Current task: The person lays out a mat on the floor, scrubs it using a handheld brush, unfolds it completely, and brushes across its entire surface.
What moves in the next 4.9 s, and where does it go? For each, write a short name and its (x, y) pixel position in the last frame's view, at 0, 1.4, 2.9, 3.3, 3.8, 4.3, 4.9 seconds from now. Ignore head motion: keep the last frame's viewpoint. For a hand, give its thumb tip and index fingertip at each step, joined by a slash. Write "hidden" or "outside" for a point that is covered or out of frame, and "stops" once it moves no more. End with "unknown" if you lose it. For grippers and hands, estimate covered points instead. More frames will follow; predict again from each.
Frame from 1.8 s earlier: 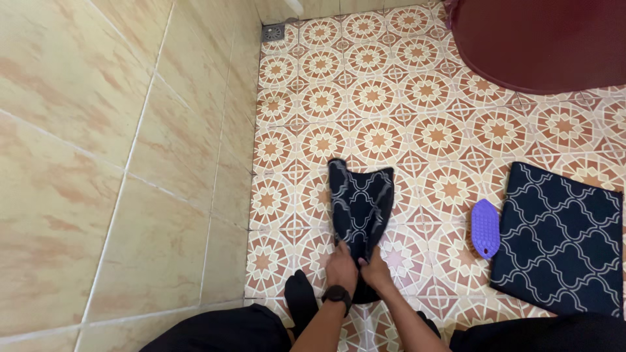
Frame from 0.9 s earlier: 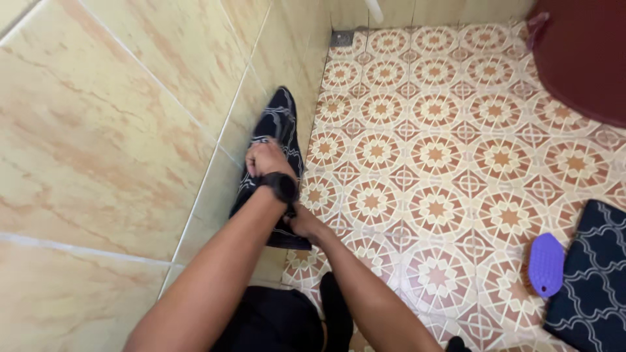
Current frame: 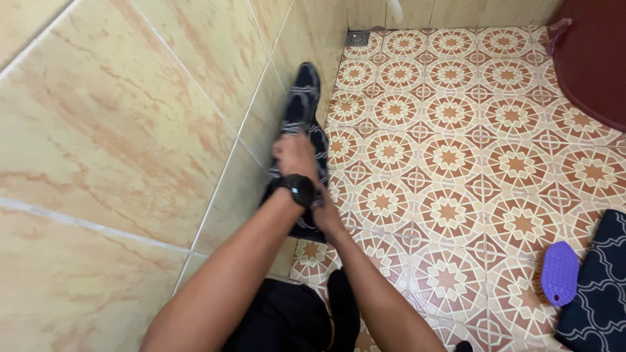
dark mat with white lattice pattern: (304, 142) (492, 219) (372, 169) (450, 232) (451, 265) (441, 267) (441, 267)
left hand: (297, 148)/(295, 149) (417, 186)/(461, 181) (346, 161)/(353, 144) (410, 250)/(402, 227) (415, 285)/(407, 260) (410, 297)/(400, 274) (418, 234)/(412, 215)
right hand: (314, 199)/(315, 182) (335, 218)/(329, 210) (380, 222)/(377, 211) (486, 281)/(508, 258) (495, 315)/(511, 301) (456, 305)/(472, 290) (444, 248)/(458, 232)

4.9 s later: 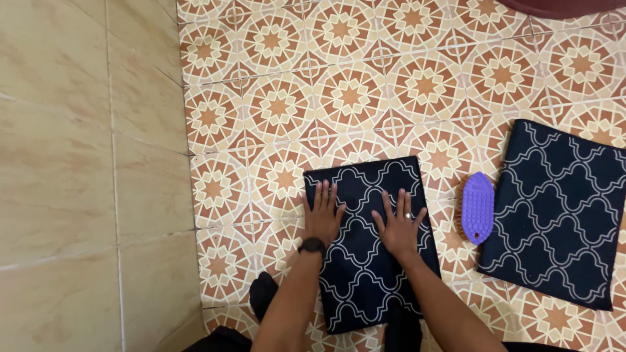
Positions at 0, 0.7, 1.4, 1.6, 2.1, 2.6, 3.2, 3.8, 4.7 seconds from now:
dark mat with white lattice pattern: (367, 242) (365, 253) (361, 204) (368, 215) (383, 227) (384, 232) (388, 239) (382, 253) (382, 253)
purple scrub brush: (477, 207) (477, 207) (477, 207) (477, 207) (477, 207) (477, 207) (477, 207) (489, 211) (447, 185)
left hand: (344, 206)/(333, 185) (322, 193)/(308, 185) (339, 270)/(331, 275) (381, 285)/(375, 293) (331, 256)/(312, 253) (335, 259)/(320, 258) (337, 264)/(315, 253) (364, 272)/(338, 228) (364, 276)/(340, 231)
right hand: (374, 215)/(386, 191) (380, 221)/(398, 198) (389, 236)/(425, 236) (393, 244)/(425, 236) (422, 264)/(440, 252) (422, 266)/(443, 261) (431, 279)/(444, 276) (457, 225)/(497, 208) (434, 206)/(457, 178)

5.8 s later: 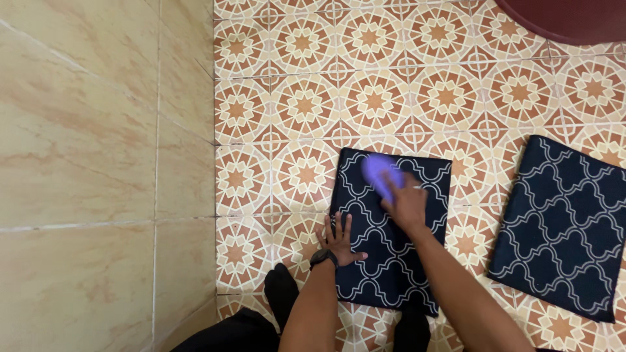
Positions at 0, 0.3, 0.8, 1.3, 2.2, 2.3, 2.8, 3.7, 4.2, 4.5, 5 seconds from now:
purple scrub brush: (383, 178) (372, 208) (430, 192) (466, 190) (390, 227) (407, 228) (376, 226) (388, 172) (390, 245) (464, 184) (448, 202)
left hand: (367, 259)/(348, 215) (365, 259)/(346, 216) (366, 256)/(346, 215) (366, 258)/(347, 216) (362, 245)/(346, 217) stops
right hand: (383, 204)/(383, 172) (373, 228)/(378, 198) (415, 218)/(432, 188) (441, 207)/(471, 185) (389, 244)/(393, 217) (407, 249)/(400, 223) (379, 248)/(372, 223) (382, 188)/(387, 164) (398, 268)/(383, 245) (449, 200)/(470, 179) (436, 229)/(437, 201)

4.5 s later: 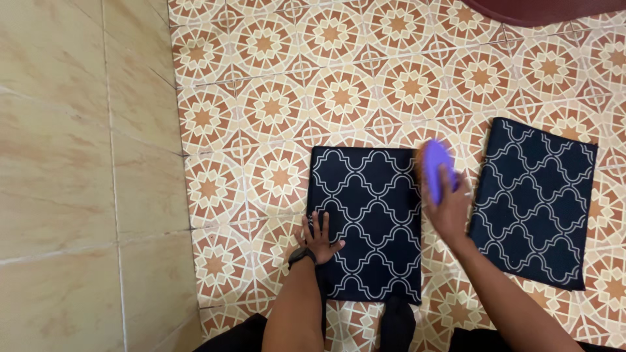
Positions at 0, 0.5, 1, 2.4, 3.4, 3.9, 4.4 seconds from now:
purple scrub brush: (438, 171) (425, 190) (398, 232) (440, 178) (384, 214) (373, 230) (455, 191)
right hand: (426, 188)/(444, 165) (417, 217)/(415, 190) (410, 254)/(389, 226) (418, 201)/(435, 174) (388, 238)/(379, 213) (378, 254)/(366, 231) (438, 205)/(455, 183)

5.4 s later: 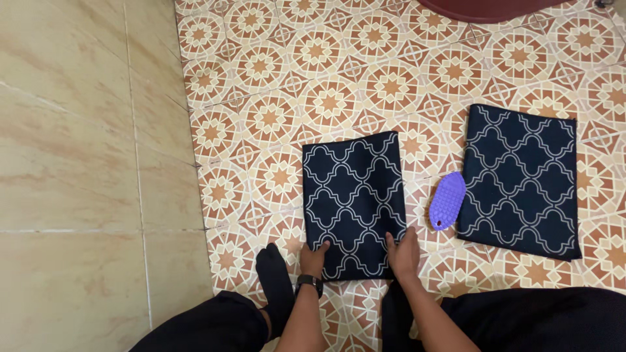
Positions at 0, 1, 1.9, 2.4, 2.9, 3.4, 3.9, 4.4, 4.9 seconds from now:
dark mat with white lattice pattern: (353, 206) (303, 112) (361, 155) (144, 181) (339, 139) (113, 168) (375, 169) (127, 168) (378, 179)
left hand: (328, 241)/(317, 238) (280, 200)/(265, 157) (319, 203)/(345, 171) (125, 198)/(116, 185) (275, 208)/(288, 180) (106, 213)/(106, 206) (322, 218)/(343, 199) (116, 207)/(107, 196) (347, 215)/(371, 201)
right hand: (387, 234)/(405, 235) (305, 183)/(295, 162) (298, 180)/(322, 170) (195, 221)/(205, 199) (291, 201)/(308, 182) (194, 222)/(197, 193) (316, 204)/(335, 186) (205, 226)/(206, 201) (268, 205)/(282, 181)

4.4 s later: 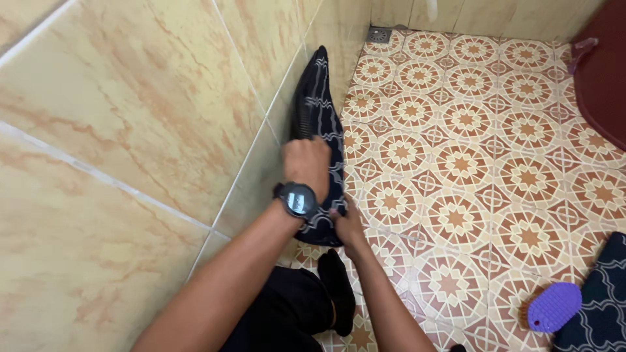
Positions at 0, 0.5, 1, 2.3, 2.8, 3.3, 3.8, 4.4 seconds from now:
dark mat with white lattice pattern: (319, 142) (535, 233) (322, 132) (422, 157) (466, 273) (460, 270) (459, 272) (457, 277)
left hand: (313, 161)/(312, 151) (518, 238)/(550, 235) (315, 148)/(315, 141) (394, 168)/(405, 150) (406, 284)/(402, 252) (410, 294)/(392, 261) (399, 291)/(390, 264) (425, 288)/(430, 254)
right hand: (330, 211)/(337, 194) (392, 220)/(411, 208) (332, 201)/(344, 181) (422, 224)/(434, 214) (486, 336)/(513, 319) (479, 334)/(491, 345) (482, 343)/outside (522, 314)/(554, 323)

